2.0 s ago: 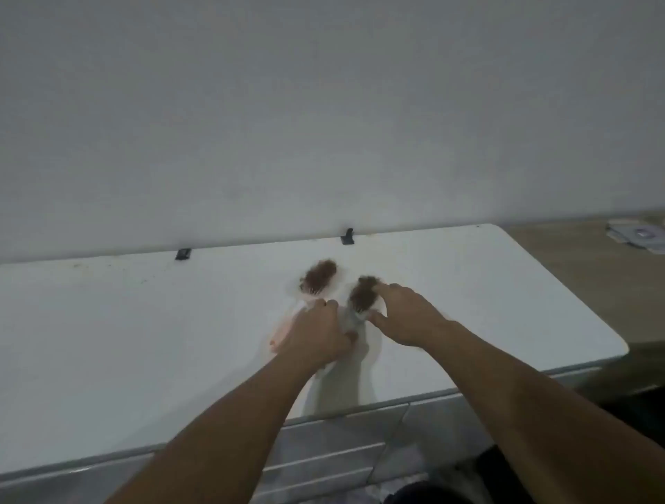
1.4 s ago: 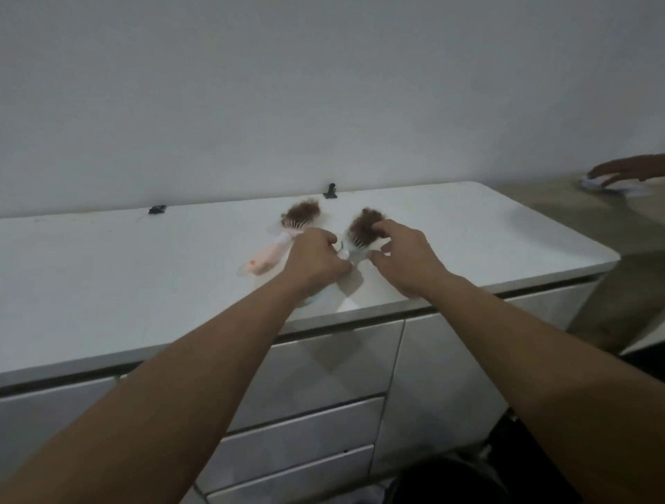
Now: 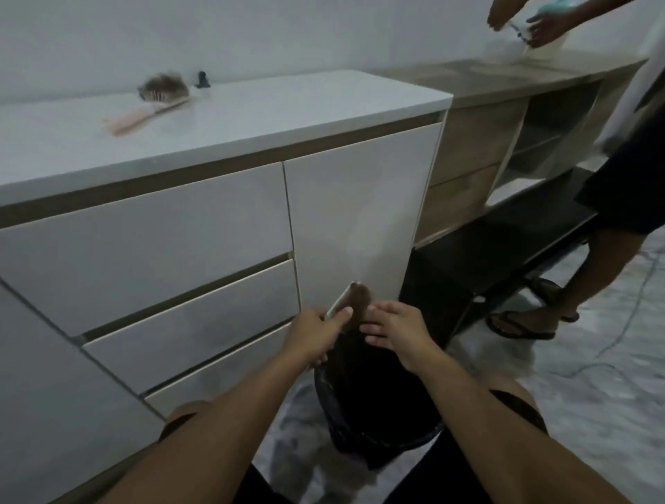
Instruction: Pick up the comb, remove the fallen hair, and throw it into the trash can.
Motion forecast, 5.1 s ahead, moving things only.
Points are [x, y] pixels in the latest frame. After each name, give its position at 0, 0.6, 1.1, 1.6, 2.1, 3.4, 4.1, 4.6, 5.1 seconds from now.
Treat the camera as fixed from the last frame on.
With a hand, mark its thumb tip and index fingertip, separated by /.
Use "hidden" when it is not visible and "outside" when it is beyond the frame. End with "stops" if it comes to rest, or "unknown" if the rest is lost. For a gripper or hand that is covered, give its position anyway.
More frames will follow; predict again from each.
pale blue hairbrush: [328, 320] [338, 370] [333, 371] [329, 369] [320, 366] [327, 366] [324, 366] [319, 357] [327, 363]
brown hair clump: [356, 300] [364, 360] [360, 361] [359, 360] [360, 355] [371, 355] [369, 355] [362, 360] [364, 350]
left hand: [351, 307]/[337, 333] [356, 363]/[346, 383] [347, 366]/[339, 384] [345, 362]/[338, 380] [335, 358]/[328, 378] [347, 367]/[331, 381] [344, 368]/[328, 378] [354, 355]/[325, 374] [355, 361]/[319, 375]
right hand: [365, 309]/[364, 309] [370, 358]/[368, 347] [362, 355]/[367, 344] [368, 342]/[371, 333] [376, 342]/[376, 333] [389, 338]/[385, 336] [388, 338]/[386, 336] [367, 346]/[364, 342] [373, 342]/[367, 330]

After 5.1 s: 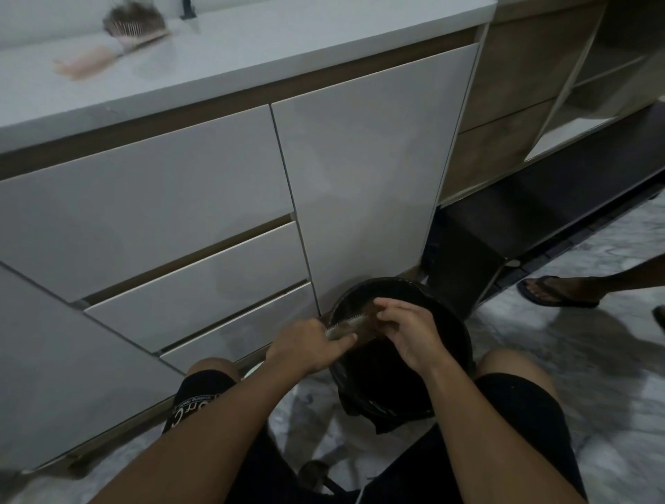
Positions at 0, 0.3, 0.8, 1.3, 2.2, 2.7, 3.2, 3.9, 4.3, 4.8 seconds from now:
pale blue hairbrush: [328, 335] [323, 333] [312, 322] [329, 308] [328, 307] [333, 305] [331, 304] [338, 306] stops
left hand: [357, 334]/[322, 346] [348, 328]/[318, 352] [341, 318]/[308, 342] [357, 306]/[321, 328] [358, 308]/[321, 311] [363, 306]/[329, 309] [359, 305]/[321, 315] [350, 311]/[334, 325] [341, 319]/[340, 335] [343, 322]/[341, 335]
right hand: [379, 314]/[374, 301] [379, 323]/[377, 310] [393, 321]/[389, 304] [374, 324]/[372, 305] [368, 329]/[372, 292] [368, 329]/[379, 289] [393, 319]/[388, 318] [385, 312]/[381, 309] [373, 319]/[368, 305] [367, 327]/[365, 307]

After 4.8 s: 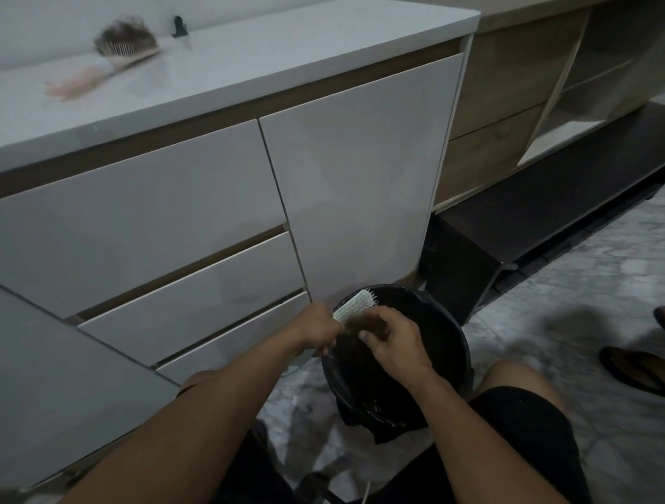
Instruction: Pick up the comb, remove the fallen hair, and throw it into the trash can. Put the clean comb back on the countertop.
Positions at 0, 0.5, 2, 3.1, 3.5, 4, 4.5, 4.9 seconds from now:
pale blue hairbrush: [336, 319] [332, 317] [334, 315] [357, 328] [351, 331] [336, 289] [261, 127] [186, 37]
brown hair clump: [363, 331] [363, 341] [393, 355] hidden hidden hidden hidden hidden
left hand: [337, 332]/[335, 345] [352, 317]/[328, 336] [325, 326]/[333, 334] [359, 332]/[356, 329] [352, 341]/[352, 333] [333, 298]/[337, 284] [262, 142]/[253, 114] [154, 51]/[144, 30]
right hand: [362, 336]/[360, 316] [374, 327]/[369, 326] [406, 344]/[404, 342] [372, 322]/[378, 330] [397, 309]/[390, 317] [397, 255]/[394, 250] [300, 47]/[317, 30] outside

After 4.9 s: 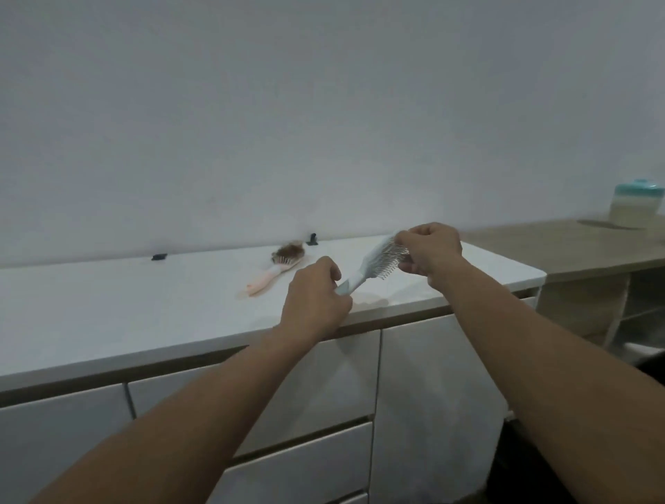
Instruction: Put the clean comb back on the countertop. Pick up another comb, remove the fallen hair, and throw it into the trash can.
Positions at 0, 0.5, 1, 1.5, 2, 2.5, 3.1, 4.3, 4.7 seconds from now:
pale blue hairbrush: [356, 282] [339, 263] [332, 275] [335, 271] stops
pink hairbrush: [274, 271] [274, 271] [274, 271] [279, 268] [346, 253] [447, 400] outside outside outside
brown hair clump: [289, 253] [289, 253] [292, 251] [296, 249] [371, 219] [477, 363] [504, 503] outside outside
left hand: [342, 293]/[338, 280] [331, 266]/[326, 269] [318, 249]/[306, 254] [273, 274]/[273, 272] [343, 271]/[343, 257] [450, 441]/[460, 400] outside outside outside
right hand: [395, 237]/[405, 235] [353, 235]/[361, 227] [347, 248]/[352, 254] [330, 244]/[335, 250] [381, 216]/[388, 205] [499, 377]/[487, 351] outside/[519, 478] outside outside

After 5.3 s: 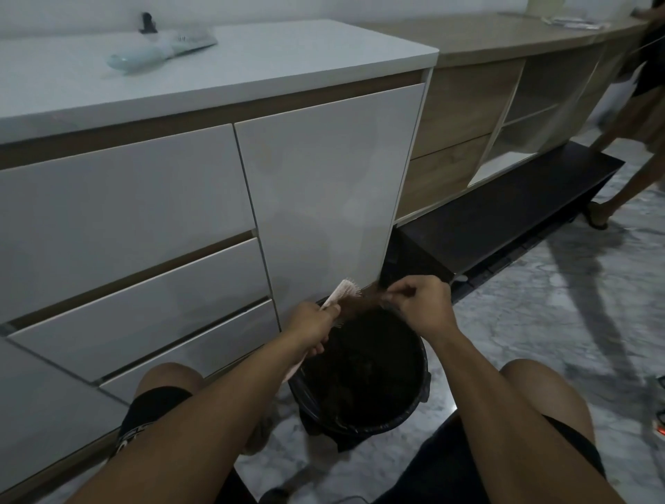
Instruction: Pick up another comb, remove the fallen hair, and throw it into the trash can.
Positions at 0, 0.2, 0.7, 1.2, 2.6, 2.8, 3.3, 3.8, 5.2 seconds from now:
pink hairbrush: [321, 320] [323, 321] [329, 316] [327, 320] [329, 305] [331, 306] [328, 305] [340, 304] [308, 310]
brown hair clump: [362, 302] [361, 305] [361, 301] [363, 305] [373, 309] [372, 304] [371, 309] [373, 317] [380, 325]
left hand: [335, 305]/[333, 321] [335, 306]/[332, 324] [343, 303]/[340, 317] [339, 315]/[339, 318] [334, 297]/[342, 306] [338, 299]/[343, 310] [333, 298]/[336, 309] [346, 299]/[351, 311] [307, 305]/[311, 314]
right hand: [388, 296]/[384, 291] [385, 305]/[383, 295] [365, 306]/[360, 296] [359, 320]/[355, 283] [373, 305]/[385, 289] [371, 302]/[380, 278] [392, 291]/[389, 287] [373, 301]/[374, 303] [396, 318]/[394, 314]

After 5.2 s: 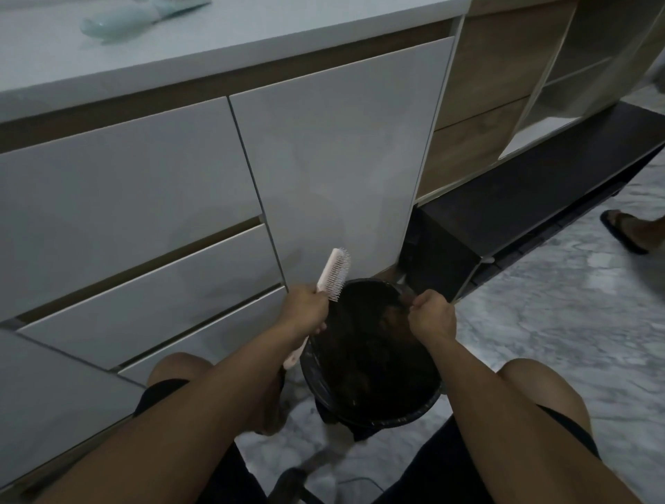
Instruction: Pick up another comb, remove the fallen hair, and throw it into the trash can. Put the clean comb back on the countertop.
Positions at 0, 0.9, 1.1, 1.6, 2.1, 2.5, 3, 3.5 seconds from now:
pink hairbrush: [320, 301] [338, 305] [339, 303] [336, 303] [318, 286] [256, 185] outside [52, 4]
left hand: [319, 296]/[324, 304] [341, 319]/[345, 305] [345, 315]/[351, 303] [332, 319]/[341, 316] [320, 299]/[321, 293] [257, 199]/[252, 166] outside [35, 11]/[37, 18]
right hand: [416, 308]/[414, 304] [375, 286]/[378, 278] [359, 288]/[384, 255] [348, 271]/[366, 250] [393, 230]/[385, 237] [311, 137]/[312, 113] outside outside

